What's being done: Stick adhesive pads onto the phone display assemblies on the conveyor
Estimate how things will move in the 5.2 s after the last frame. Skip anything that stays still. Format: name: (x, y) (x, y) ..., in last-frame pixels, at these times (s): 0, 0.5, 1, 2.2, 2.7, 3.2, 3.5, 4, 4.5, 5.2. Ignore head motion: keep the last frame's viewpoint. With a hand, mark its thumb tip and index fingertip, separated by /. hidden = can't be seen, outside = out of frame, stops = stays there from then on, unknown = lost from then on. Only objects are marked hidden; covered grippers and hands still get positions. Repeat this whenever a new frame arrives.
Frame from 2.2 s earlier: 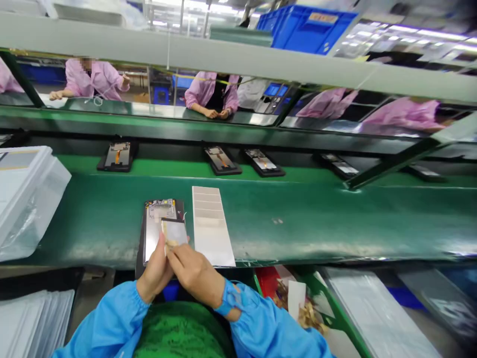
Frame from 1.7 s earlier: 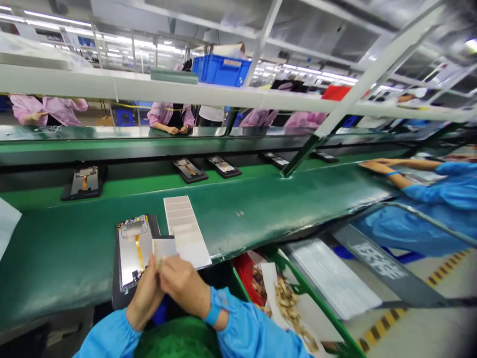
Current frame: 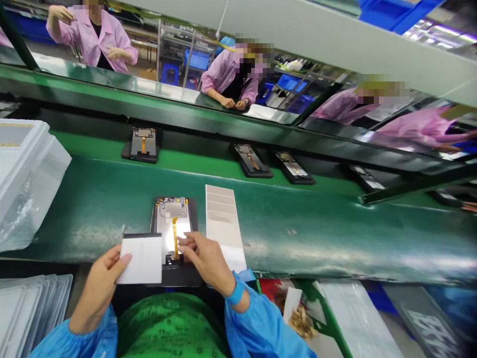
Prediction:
display assembly on black foam pad: (174, 235) (174, 235) (174, 235) (174, 235) (174, 235) (181, 244) (213, 193) (234, 152) (244, 157) (244, 157)
display assembly on black foam pad: (252, 159) (252, 159) (252, 159) (252, 159) (252, 159) (252, 159) (252, 159) (283, 165) (272, 161) (166, 234)
flat silver-white battery: (141, 259) (159, 249) (175, 238) (173, 239) (175, 239) (180, 245) (212, 192) (235, 156) (245, 158) (245, 158)
left hand: (133, 254)/(134, 241) (154, 241)/(149, 225) (171, 234)/(161, 219) (164, 236)/(160, 221) (165, 237)/(160, 222) (167, 241)/(156, 223) (203, 185)/(190, 176) (261, 160)/(254, 153) (265, 165)/(257, 154) (157, 261)/(152, 238)
right hand: (176, 250)/(176, 239) (182, 225)/(177, 223) (188, 259)/(184, 243) (188, 255)/(182, 244) (188, 255)/(182, 244) (196, 264)/(198, 239) (279, 229)/(280, 209) (300, 173)/(303, 173) (287, 175)/(285, 177) (224, 265)/(219, 255)

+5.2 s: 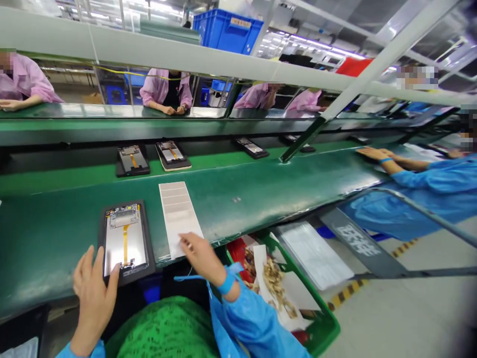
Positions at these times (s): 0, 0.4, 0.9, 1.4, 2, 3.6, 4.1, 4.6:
thin translucent adhesive pad: hidden (181, 218) (181, 218) (183, 218) (133, 230) (121, 215) hidden hidden
left hand: (116, 266)/(108, 246) (180, 243)/(189, 231) (182, 245)/(188, 231) (182, 246)/(188, 232) (139, 257)/(148, 243) (120, 233)/(123, 224) outside outside
right hand: (180, 244)/(175, 238) (198, 224)/(194, 219) (199, 223)/(195, 220) (199, 225)/(193, 223) (137, 220)/(140, 213) (123, 211)/(124, 213) unknown

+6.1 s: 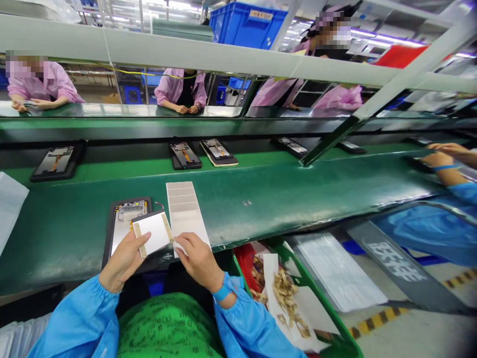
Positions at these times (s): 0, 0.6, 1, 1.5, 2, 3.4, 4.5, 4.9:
flat silver-white battery: (154, 234) (161, 242) (160, 235) (167, 237) (185, 251) (131, 238) stops
left hand: (157, 232)/(155, 217) (158, 240)/(161, 224) (157, 226)/(159, 216) (157, 226)/(166, 220) (169, 236)/(184, 225) (120, 236)/(115, 228) (119, 238)/(122, 231) (119, 239)/(121, 237)
right hand: (180, 246)/(174, 239) (207, 224)/(203, 224) (162, 259)/(153, 257) (163, 253)/(161, 258) (229, 267)/(230, 249) (143, 239)/(143, 232) (145, 237)/(146, 231) (147, 240)/(146, 232)

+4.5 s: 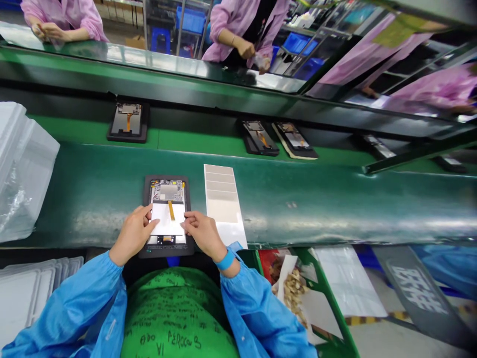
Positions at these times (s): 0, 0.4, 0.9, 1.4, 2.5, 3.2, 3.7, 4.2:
display assembly on black foam pad: (167, 213) (167, 213) (167, 213) (167, 213) (211, 126) (225, 127) stops
display assembly on black foam pad: (259, 137) (259, 137) (259, 137) (259, 137) (289, 136) (267, 150) (168, 216) (168, 216)
flat silver-white battery: (168, 219) (168, 221) (168, 221) (168, 222) (212, 127) (226, 128) stops
left hand: (156, 220)/(157, 211) (156, 221)/(157, 218) (156, 222)/(157, 211) (155, 223)/(154, 212) (214, 118)/(203, 110) (251, 165)/(240, 150) (159, 243)/(155, 221) (221, 242)/(230, 230)
right hand: (183, 224)/(183, 217) (184, 227)/(183, 218) (183, 227)/(183, 220) (182, 227)/(184, 222) (304, 146)/(311, 145) (278, 163)/(284, 151) (209, 243)/(204, 233) (238, 222)/(234, 216)

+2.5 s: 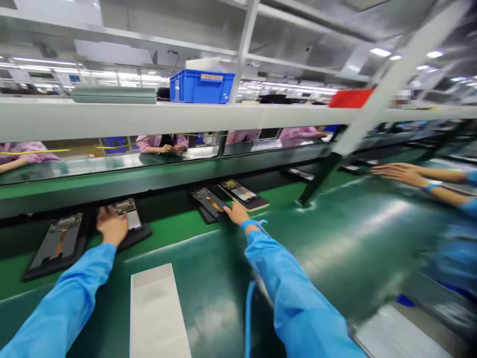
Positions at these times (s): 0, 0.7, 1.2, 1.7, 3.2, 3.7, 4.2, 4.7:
display assembly on black foam pad: (127, 221) (116, 233) stops
display assembly on black foam pad: (209, 204) (168, 245) outside stops
flat silver-white battery: (130, 220) (116, 234) stops
thin translucent adhesive pad: hidden hidden (135, 354) (135, 354) outside outside outside outside
left hand: (124, 214)/(113, 208) (157, 271)/(147, 249) outside outside outside outside outside outside
right hand: (226, 209)/(232, 206) (184, 257)/(190, 236) outside outside outside outside outside outside

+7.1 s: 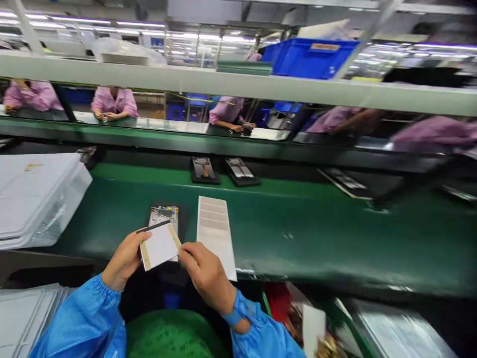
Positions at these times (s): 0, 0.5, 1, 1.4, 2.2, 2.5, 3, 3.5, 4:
flat silver-white battery: (160, 245) (190, 263) (195, 253) (203, 257) (217, 275) (183, 268) (143, 254) (145, 243) (162, 237)
left hand: (154, 234)/(154, 235) (189, 246)/(193, 242) (189, 235)/(195, 231) (197, 240)/(206, 238) (211, 257)/(217, 246) (169, 245)/(171, 237) (135, 246)/(134, 234) (140, 233)/(138, 227) (158, 229)/(153, 223)
right hand: (185, 258)/(175, 254) (230, 256)/(224, 257) (194, 277)/(187, 273) (196, 280)/(193, 287) (211, 300)/(219, 260) (195, 269)/(185, 251) (164, 253)/(158, 241) (167, 221)/(163, 222) (185, 245)/(181, 237)

